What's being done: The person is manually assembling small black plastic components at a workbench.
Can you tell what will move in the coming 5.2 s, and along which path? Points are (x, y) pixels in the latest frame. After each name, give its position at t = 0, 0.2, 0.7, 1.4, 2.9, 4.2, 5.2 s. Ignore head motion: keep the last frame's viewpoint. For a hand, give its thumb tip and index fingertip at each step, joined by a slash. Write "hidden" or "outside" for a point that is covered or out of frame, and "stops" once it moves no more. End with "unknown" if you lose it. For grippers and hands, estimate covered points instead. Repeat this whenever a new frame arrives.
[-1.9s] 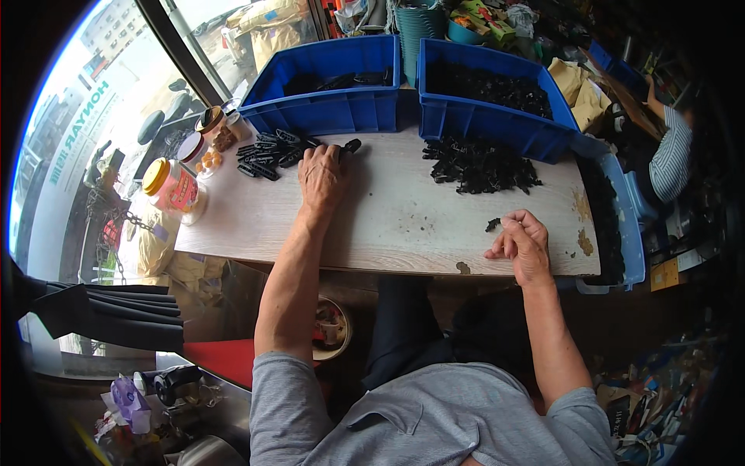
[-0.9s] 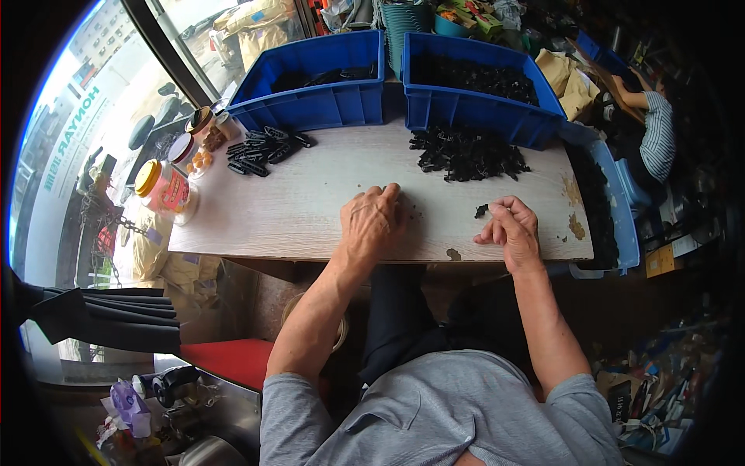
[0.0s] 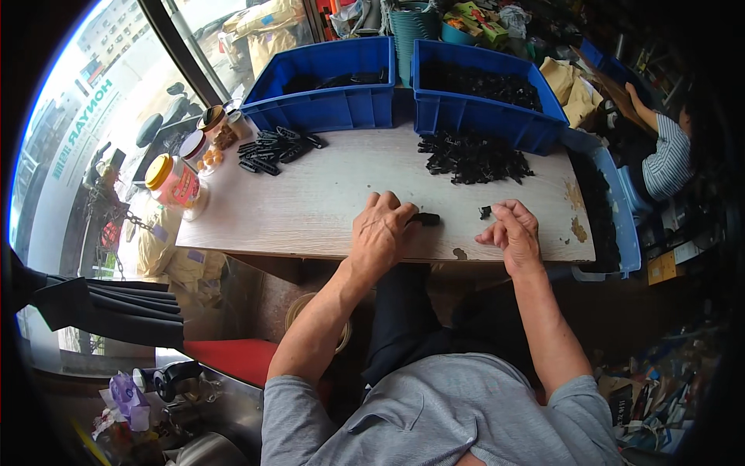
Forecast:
black oblong plastic housing: (424, 219) (432, 214) (462, 224) (471, 225) hidden hidden hidden
left hand: (413, 223)/(410, 209) (430, 226)/(423, 215) (474, 227)/(467, 219) (467, 217)/(467, 222) (480, 218)/(481, 211) (465, 204)/(462, 206) (320, 175)/(311, 160)
right hand: (496, 206)/(495, 209) (493, 208)/(490, 209) (483, 216)/(482, 215) (482, 220)/(480, 217) (618, 166)/(605, 174) (484, 207)/(485, 208) (485, 203)/(485, 208)

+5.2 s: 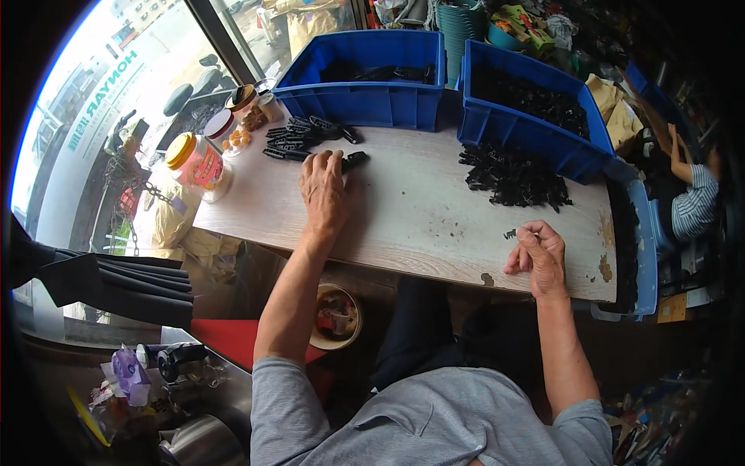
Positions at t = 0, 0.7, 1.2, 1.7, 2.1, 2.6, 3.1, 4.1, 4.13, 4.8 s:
black oblong plastic housing: (352, 162) (352, 163) (352, 163) (351, 161) (419, 195) (495, 245) (500, 245) (537, 238) (547, 234) hidden
left hand: (353, 172)/(345, 155) (500, 234)/(502, 236) (501, 237)/(502, 241) (356, 163)/(341, 151) (418, 199)/(413, 188) (505, 251)/(500, 240) (497, 235)/(497, 241) (487, 222)/(486, 218) (486, 216)/(483, 207) (476, 194)/(476, 191)
right hand: (521, 230)/(520, 234) (515, 236)/(515, 232) (512, 242)/(512, 234) (514, 238)/(514, 242) (521, 230)/(518, 234) (514, 240)/(515, 237) (511, 237)/(509, 235) (549, 232)/(547, 250) (559, 229)/(556, 247) (598, 192)/(593, 196)

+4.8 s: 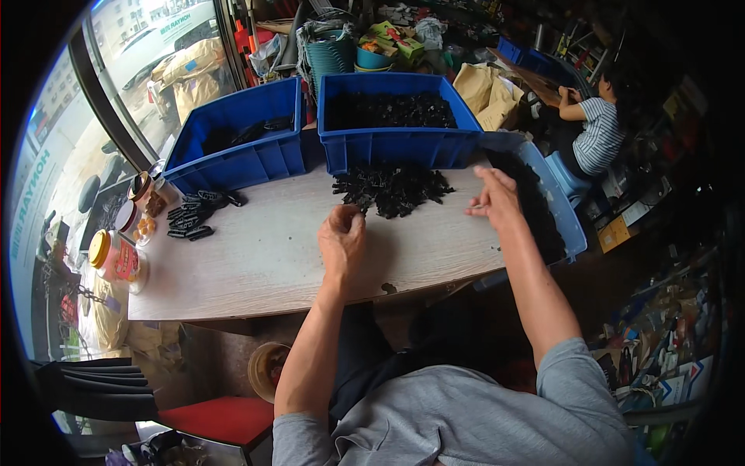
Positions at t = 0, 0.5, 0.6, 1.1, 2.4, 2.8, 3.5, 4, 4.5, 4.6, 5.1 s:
black oblong plastic housing: (199, 233) (199, 233) (199, 233) (206, 232) (237, 230) (334, 247) (374, 247) (377, 251) (393, 245) (421, 224) hidden
left hand: (359, 216)/(358, 213) (371, 236)/(372, 238) (375, 237)/(376, 239) (218, 229)/(206, 217) (241, 236)/(234, 235) (336, 253)/(327, 244) (385, 250)/(380, 241) (368, 246)/(368, 248) (373, 253)/(371, 244) (375, 257)/(373, 247) (383, 259)/(384, 253)
right hand: (478, 169)/(476, 175) (388, 234)/(387, 231) (386, 238)/(386, 234) (392, 233)/(394, 236) (398, 229)/(398, 233) (400, 225)/(398, 227) (392, 237)/(393, 235) (383, 241)/(392, 253) (407, 234)/(413, 249) (438, 216)/(439, 233) (485, 173)/(486, 184)

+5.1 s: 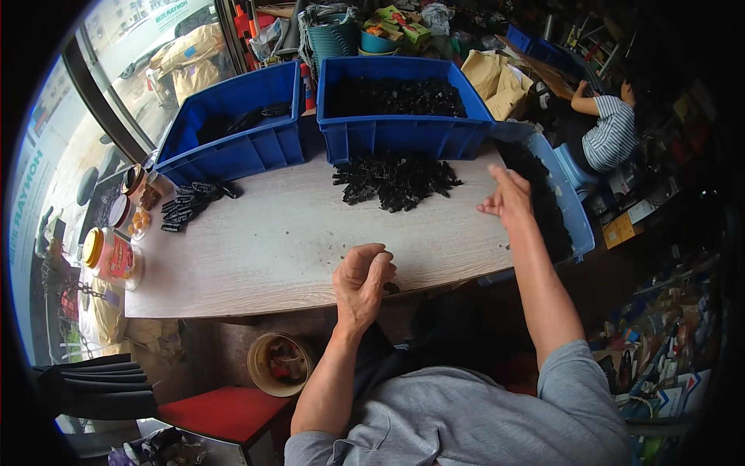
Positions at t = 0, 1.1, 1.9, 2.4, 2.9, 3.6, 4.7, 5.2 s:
black oblong plastic housing: (232, 189) (232, 189) (232, 189) (238, 190) (245, 210) (265, 236) (371, 254) (374, 257)
small black plastic clip: hidden (438, 211) (409, 233) (409, 233) (412, 233) (410, 232) (396, 240) hidden
left hand: (384, 257)/(385, 250) (400, 241)/(394, 228) (366, 218)/(361, 209) (251, 199)/(240, 195) (248, 217)/(238, 215) (267, 239)/(259, 230) (376, 257)/(369, 249) (391, 258)/(385, 250)
right hand: (493, 166)/(493, 177) (443, 209)/(445, 214) (416, 228)/(416, 229) (418, 227)/(420, 231) (422, 227)/(422, 231) (420, 226)/(420, 230) (404, 236)/(402, 238) (395, 246)/(394, 244)

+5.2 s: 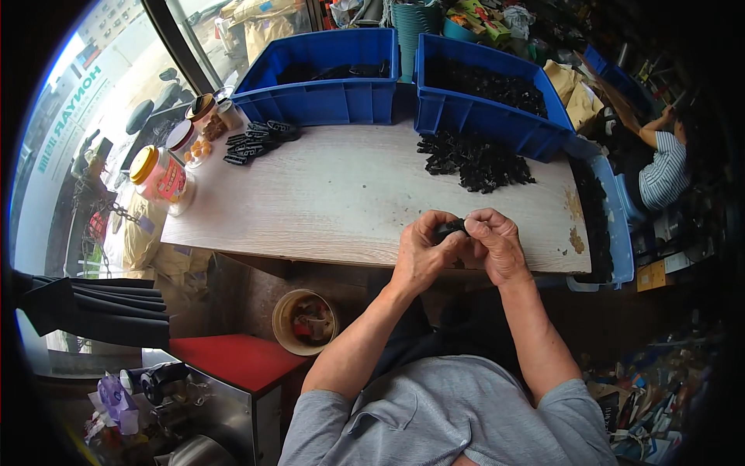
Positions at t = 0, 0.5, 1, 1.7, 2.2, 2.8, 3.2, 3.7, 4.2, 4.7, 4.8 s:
black oblong plastic housing: (449, 228) (454, 230) (471, 233) hidden hidden hidden hidden hidden hidden hidden hidden
small black plastic clip: hidden hidden hidden hidden (522, 181) (508, 202) (483, 220) (466, 213) (470, 219) stops
bunch of black plastic housings: (260, 141) (260, 141) (260, 141) (260, 141) (260, 141) (260, 141) (260, 141) (260, 141) (260, 141) (271, 138) (286, 141)
left hand: (464, 233)/(458, 226) (445, 223)/(446, 226) (452, 228)/(454, 231) (452, 235)/(455, 237) (456, 241)/(458, 239) (475, 235)/(474, 217) (479, 229)/(478, 218) (456, 210)/(460, 214) (369, 181)/(362, 164) (277, 150)/(264, 125) (290, 153)/(278, 128)
right hand: (471, 223)/(469, 222) (463, 221)/(467, 238) (483, 223)/(484, 241) (553, 182)/(553, 180) (529, 186)/(530, 181) (515, 205)/(516, 210) (488, 217)/(487, 224) (476, 217)/(472, 213) (478, 216)/(478, 217) stops

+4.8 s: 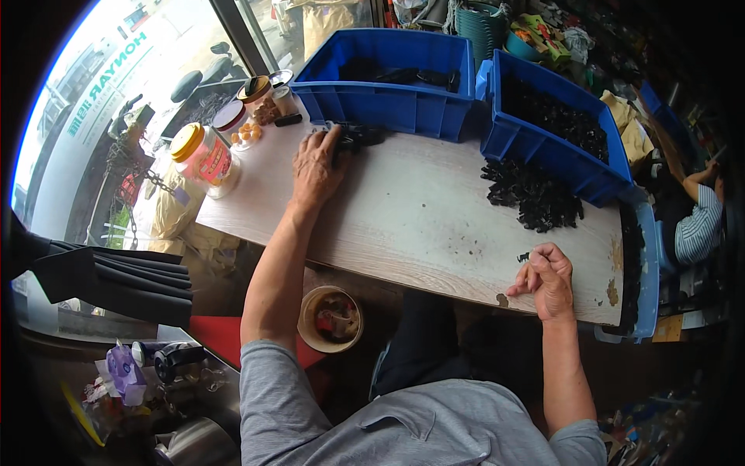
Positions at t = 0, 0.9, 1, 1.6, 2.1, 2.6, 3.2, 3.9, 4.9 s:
black oblong plastic housing: hidden (394, 175) (397, 178) (502, 253) (514, 260) (513, 260) (522, 263) (525, 262) hidden
bunch of black plastic housings: (342, 140) (361, 155) stops
left hand: (345, 153)/(336, 126) (400, 182)/(394, 168) (405, 186)/(397, 173) (504, 263)/(500, 251) (526, 269)/(521, 258) (525, 268)/(520, 257) (518, 256)/(518, 259) (515, 256)/(516, 254) (494, 221)/(499, 214)
right hand: (535, 254)/(533, 257) (537, 253)/(533, 253) (537, 254)/(533, 254) (538, 253)/(534, 251) (536, 256)/(535, 252) (534, 257)/(533, 252) (530, 255)/(529, 253) (527, 254)/(528, 271) (571, 233)/(569, 235)

